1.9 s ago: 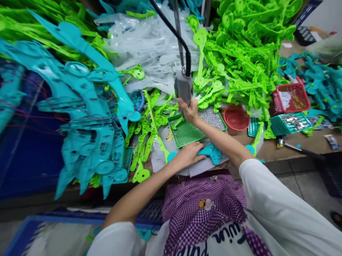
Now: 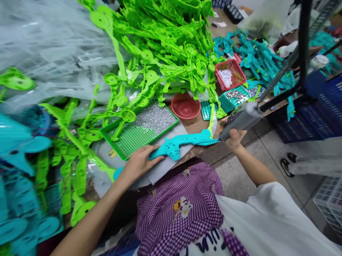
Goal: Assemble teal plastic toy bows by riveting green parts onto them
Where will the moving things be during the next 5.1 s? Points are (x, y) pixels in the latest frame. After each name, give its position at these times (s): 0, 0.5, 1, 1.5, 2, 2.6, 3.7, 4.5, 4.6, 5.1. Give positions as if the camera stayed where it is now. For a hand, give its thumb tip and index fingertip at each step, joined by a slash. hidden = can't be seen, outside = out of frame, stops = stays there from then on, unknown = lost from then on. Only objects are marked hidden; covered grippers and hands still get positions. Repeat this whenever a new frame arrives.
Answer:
gray electric screwdriver: (242, 120) (241, 125) (236, 123) (154, 101) hidden hidden hidden hidden hidden hidden
teal toy bow with green limbs: (171, 148) (172, 148) (172, 147) (171, 151) (160, 155) (179, 150) (171, 153) (173, 156) (167, 160) (173, 156)
long green plastic limb piece: hidden hidden hidden hidden hidden (20, 155) (45, 169) stops
left hand: (163, 156)/(160, 148) (163, 156)/(160, 149) (164, 156)/(159, 150) (136, 166)/(130, 156) (102, 161)/(90, 161) (40, 163)/(51, 160) (87, 197)/(98, 188) unknown
right hand: (232, 132)/(219, 123) (230, 134)/(217, 126) (221, 135)/(217, 131) (151, 120)/(154, 110) (152, 156)/(147, 133) (152, 183)/(137, 178) (140, 176)/(141, 182) (153, 180)/(150, 185) stops

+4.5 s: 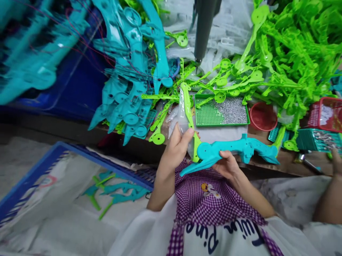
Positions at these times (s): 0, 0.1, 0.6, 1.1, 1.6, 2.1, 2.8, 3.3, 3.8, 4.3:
teal toy bow with green limbs: (245, 147) (245, 147) (242, 147) (242, 147) (234, 144) (231, 144) (236, 149) (231, 150) (235, 144) (242, 143)
round red bowl: (263, 116) (263, 116) (263, 116) (263, 116) (263, 116) (263, 116) (263, 116) (263, 124) (259, 123) (259, 123)
right hand: (216, 152)/(208, 153) (217, 152)/(209, 152) (214, 151)/(207, 153) (211, 150)/(204, 153) (289, 146)/(284, 147) (309, 166)/(302, 160) (272, 141)/(268, 137) (270, 139)/(266, 137) (278, 143)/(273, 138) (270, 143)/(265, 140)

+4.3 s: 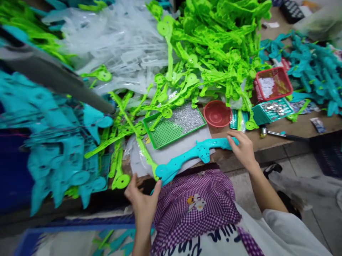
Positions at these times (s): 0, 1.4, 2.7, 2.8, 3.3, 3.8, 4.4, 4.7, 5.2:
teal toy bow with green limbs: (203, 150) (208, 148) (203, 149) (202, 149) (204, 150) (213, 150) (197, 158) (194, 156) (180, 159)
small hand screwdriver: hidden hidden hidden hidden hidden (312, 133) (183, 131) (173, 160) (168, 164)
left hand: (161, 181)/(138, 174) (222, 119)/(224, 114) (195, 172)/(200, 167) (194, 174)/(199, 169) (197, 172)/(202, 168) (265, 160)/(271, 145) (143, 170)/(139, 159) (161, 191)/(156, 185) (164, 188)/(160, 191)
right hand: (228, 137)/(225, 134) (272, 130)/(267, 128) (266, 126)/(261, 126) (266, 127)/(262, 126) (269, 125)/(267, 125) (314, 134)/(319, 136) (178, 142)/(169, 143) (152, 174)/(158, 174) (144, 177)/(151, 178)

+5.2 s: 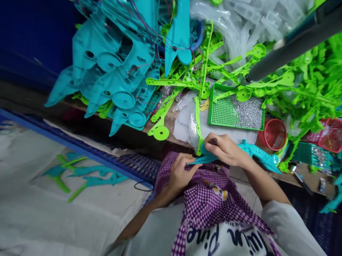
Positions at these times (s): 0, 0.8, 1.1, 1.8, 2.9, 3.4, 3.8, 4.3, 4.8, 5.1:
teal toy bow with green limbs: (246, 150) (244, 150) (240, 151) (248, 152) (254, 151) (233, 146) (237, 146) (241, 153) (250, 152) (257, 154)
small hand screwdriver: (212, 142) (192, 162) (233, 134) (225, 106) stops
left hand: (199, 163)/(194, 163) (197, 159)/(193, 166) (200, 160)/(194, 156) (203, 134)/(190, 116) (191, 125)/(191, 126) (178, 123)/(178, 124) (177, 121)/(174, 122) (184, 117)/(177, 118) unknown
right hand: (206, 145)/(207, 149) (194, 163)/(198, 164) (246, 136)/(240, 136) (210, 160)/(211, 142) (215, 165)/(205, 164) (284, 167)/(280, 163) (282, 159)/(272, 154) (303, 157)/(290, 159) outside/(318, 169) outside/(329, 171)

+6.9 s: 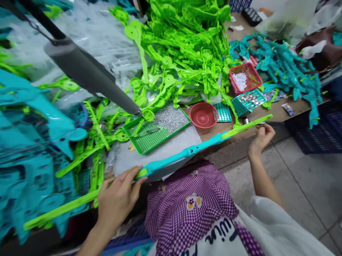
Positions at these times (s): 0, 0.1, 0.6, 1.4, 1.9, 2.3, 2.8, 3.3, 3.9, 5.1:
teal toy bow with green limbs: (191, 151) (190, 149) (191, 150) (190, 152) (191, 148) (192, 149) (189, 152) (191, 151) (184, 152) (184, 154)
left hand: (145, 176)/(145, 165) (146, 177)/(145, 166) (145, 176)/(144, 164) (144, 177)/(143, 164) (148, 172)/(149, 165) (149, 168)/(153, 165) (148, 170)/(152, 167) (148, 172)/(152, 168) (151, 167)/(151, 160) (161, 182)/(148, 168)
right hand: (259, 127)/(255, 125) (244, 136)/(244, 131) (206, 148)/(201, 140) (199, 152)/(195, 150) (197, 142)/(194, 140) (241, 80)/(239, 80) (239, 75)/(238, 74) (239, 76)/(239, 81) (164, 142)/(151, 131) (178, 151)/(179, 153)

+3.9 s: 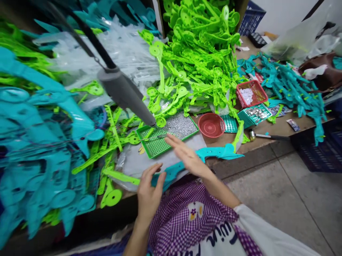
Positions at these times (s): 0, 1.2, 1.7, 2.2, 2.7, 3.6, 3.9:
left hand: (162, 172)/(162, 165) (167, 188)/(156, 173) (166, 187)/(156, 174) (164, 185)/(156, 173) (163, 185)/(155, 173) (170, 185)/(162, 172) (185, 169)/(187, 159)
right hand: (177, 148)/(165, 138) (187, 158)/(188, 160) (213, 152)/(214, 155) (222, 150)/(223, 154) (217, 150)/(217, 154) (193, 172)/(189, 157) (225, 153)/(222, 141)

